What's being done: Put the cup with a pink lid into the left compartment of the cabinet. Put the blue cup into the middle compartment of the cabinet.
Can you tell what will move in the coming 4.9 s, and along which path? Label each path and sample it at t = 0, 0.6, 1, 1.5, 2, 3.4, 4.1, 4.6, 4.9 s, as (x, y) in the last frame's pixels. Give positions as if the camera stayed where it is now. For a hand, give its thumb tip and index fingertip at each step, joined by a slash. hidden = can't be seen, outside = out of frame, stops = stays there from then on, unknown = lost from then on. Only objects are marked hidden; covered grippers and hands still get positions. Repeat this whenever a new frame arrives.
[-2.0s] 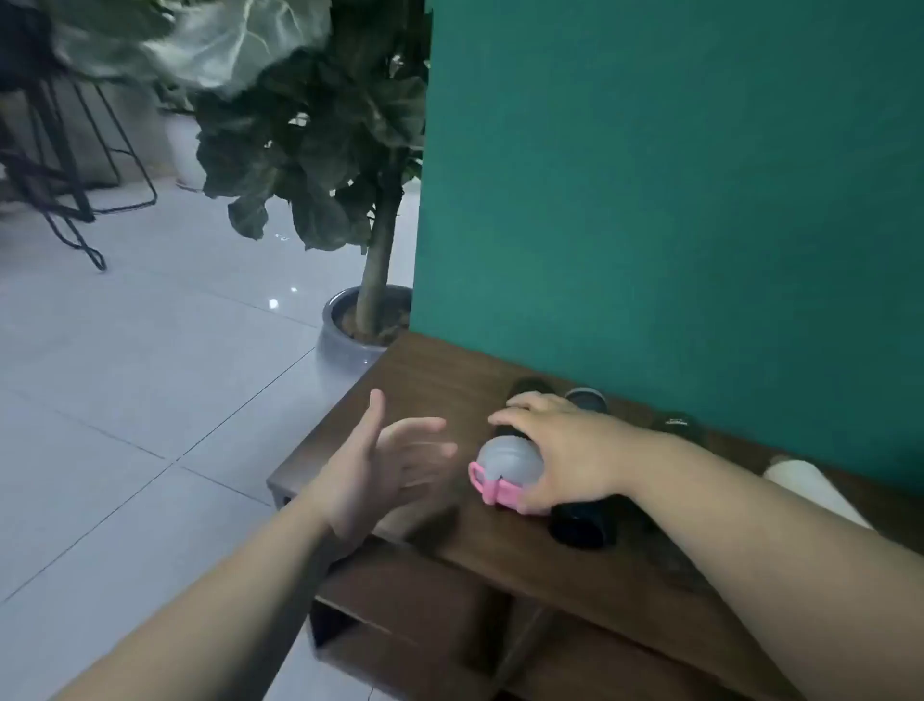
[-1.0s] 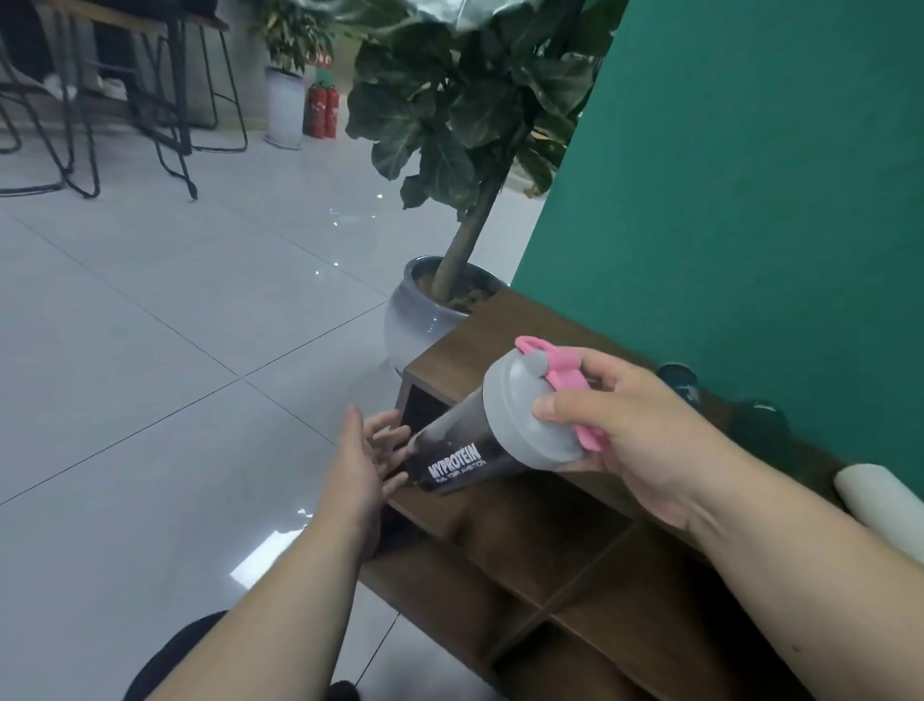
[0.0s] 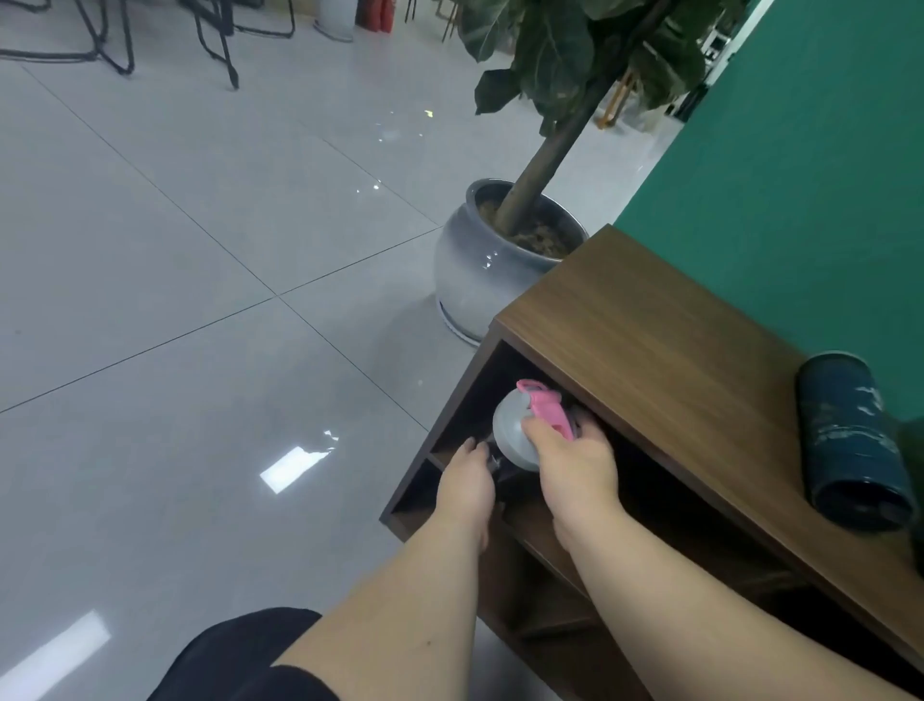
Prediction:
shaker cup with grey and pink lid: (520, 437) (513, 415) (512, 410) (518, 417) (514, 428) stops
blue patterned cup: (852, 441) (852, 441) (852, 441) (852, 441) (852, 441) (632, 540) (629, 513) (633, 520) (634, 527)
left hand: (484, 444)/(476, 432) (480, 413)/(470, 413) (480, 408)/(481, 420) (508, 432)/(514, 450) (615, 536)/(622, 548) (595, 524)/(599, 544) (617, 489)/(625, 503) (630, 536)/(628, 552) (701, 600)/(707, 618)
right hand: (527, 417)/(560, 398) (522, 389)/(536, 407) (502, 408)/(535, 391) (557, 516)/(566, 461) (855, 478)/outside (623, 542)/(679, 508) (644, 479)/(644, 500) (695, 663)/(701, 626) outside

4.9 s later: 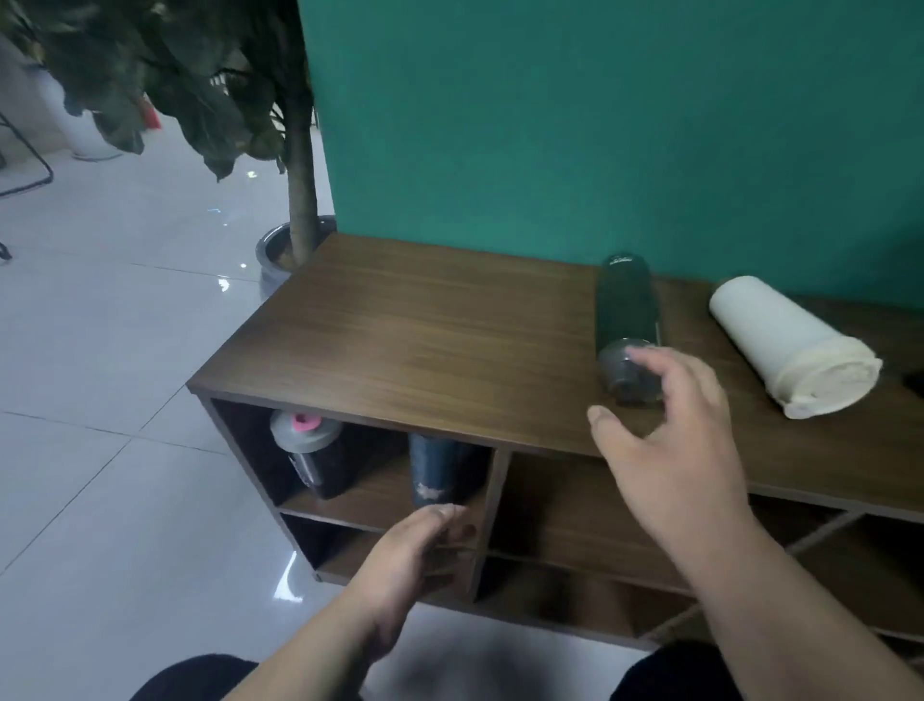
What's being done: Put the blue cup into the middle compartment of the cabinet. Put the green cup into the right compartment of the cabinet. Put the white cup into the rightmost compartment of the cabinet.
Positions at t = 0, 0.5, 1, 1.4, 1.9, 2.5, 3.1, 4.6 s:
dark green bottle with strap: (630, 324) (623, 335) (658, 576) (586, 527) (562, 502) stops
white lidded cup: (793, 347) (793, 347) (793, 347) (793, 347) (793, 347) (793, 347) (793, 347) (865, 596)
left hand: (451, 510)/(472, 519) (514, 528)/(539, 539) (500, 538)/(534, 575) (556, 525)/(553, 518) (543, 484)/(540, 477) (542, 482)/(535, 475) (540, 484)/(534, 478) (613, 537)/(633, 558)
right hand: (592, 412)/(614, 357) (621, 399)/(644, 335) (747, 583)/(755, 529) (579, 518)/(619, 482) (562, 463)/(573, 478) (555, 486)/(577, 473) (548, 498)/(584, 478) outside

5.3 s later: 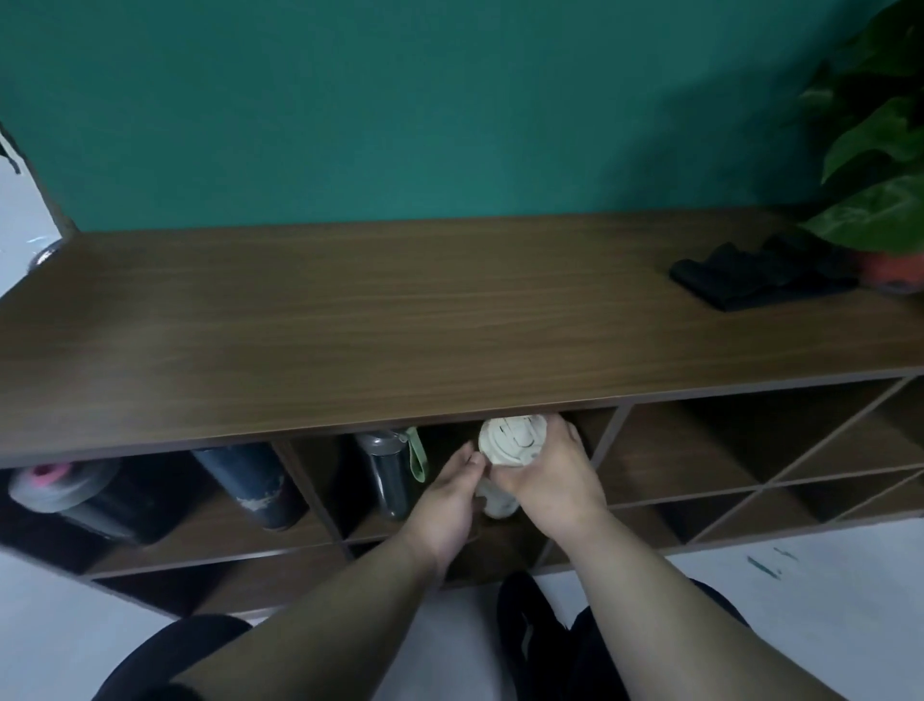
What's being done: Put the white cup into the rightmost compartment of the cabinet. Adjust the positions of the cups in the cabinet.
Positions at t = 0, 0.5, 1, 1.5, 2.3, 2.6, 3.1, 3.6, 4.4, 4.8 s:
left hand: (485, 450)/(482, 442) (481, 431)/(497, 429) (474, 432)/(492, 433) (488, 437)/(505, 424) (434, 503)/(444, 497) (361, 464)/(342, 444) (351, 439)/(385, 431) (352, 440)/(388, 433) (331, 522)/(351, 529) (178, 503)/(201, 502)
right hand: (490, 468)/(523, 426) (480, 452)/(499, 422) (538, 467)/(517, 426) (535, 472)/(515, 423) (471, 525)/(480, 499) (421, 478)/(422, 432) (393, 499)/(380, 448) (384, 509)/(380, 431) (331, 611)/(331, 575) (171, 539)/(237, 463)

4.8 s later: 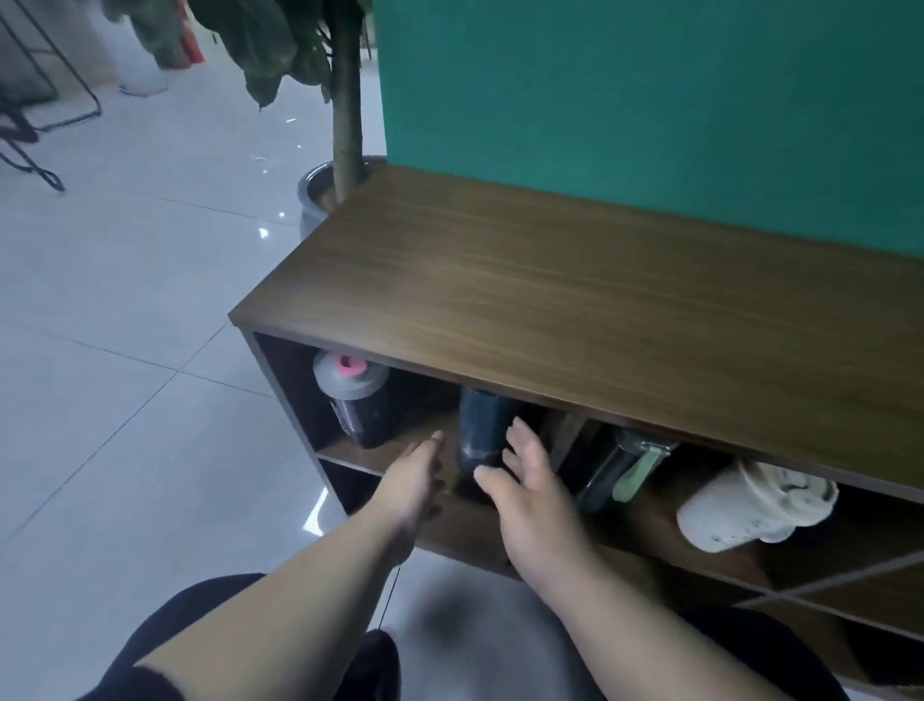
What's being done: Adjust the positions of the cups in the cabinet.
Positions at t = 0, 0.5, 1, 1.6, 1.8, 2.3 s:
blue patterned cup: (485, 434) (480, 424) (477, 424) (468, 408) stops
left hand: (440, 431)/(445, 436) (456, 404)/(470, 419) (449, 399)/(460, 416) (307, 382)/(335, 386) (307, 370)/(336, 381) (303, 357)/(334, 372)
right hand: (470, 470)/(504, 417) (498, 401)/(485, 404) (505, 393)/(521, 399) (376, 362)/(383, 379) (369, 365)/(363, 373) (353, 365)/(373, 366)

